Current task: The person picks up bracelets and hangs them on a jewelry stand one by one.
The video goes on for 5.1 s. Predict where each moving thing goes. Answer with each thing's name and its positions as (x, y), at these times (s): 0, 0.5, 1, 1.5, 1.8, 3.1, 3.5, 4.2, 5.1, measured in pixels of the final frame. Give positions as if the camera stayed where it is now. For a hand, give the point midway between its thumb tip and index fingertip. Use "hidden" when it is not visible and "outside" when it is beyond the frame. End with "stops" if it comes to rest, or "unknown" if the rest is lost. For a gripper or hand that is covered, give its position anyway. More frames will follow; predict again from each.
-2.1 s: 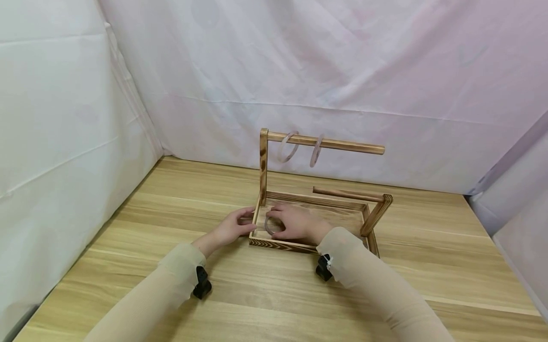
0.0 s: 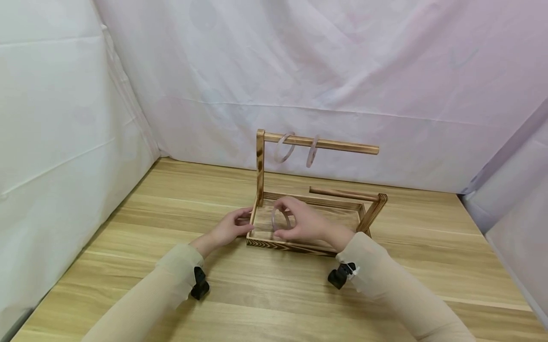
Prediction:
pale purple bangle bracelet: (273, 220) (278, 217) (288, 212) (299, 208) (304, 205) (333, 194) (353, 187) (371, 178) (384, 165)
right hand: (273, 221) (276, 217) (286, 210) (296, 205) (301, 202) (332, 188) (354, 182) (376, 172) (389, 159)

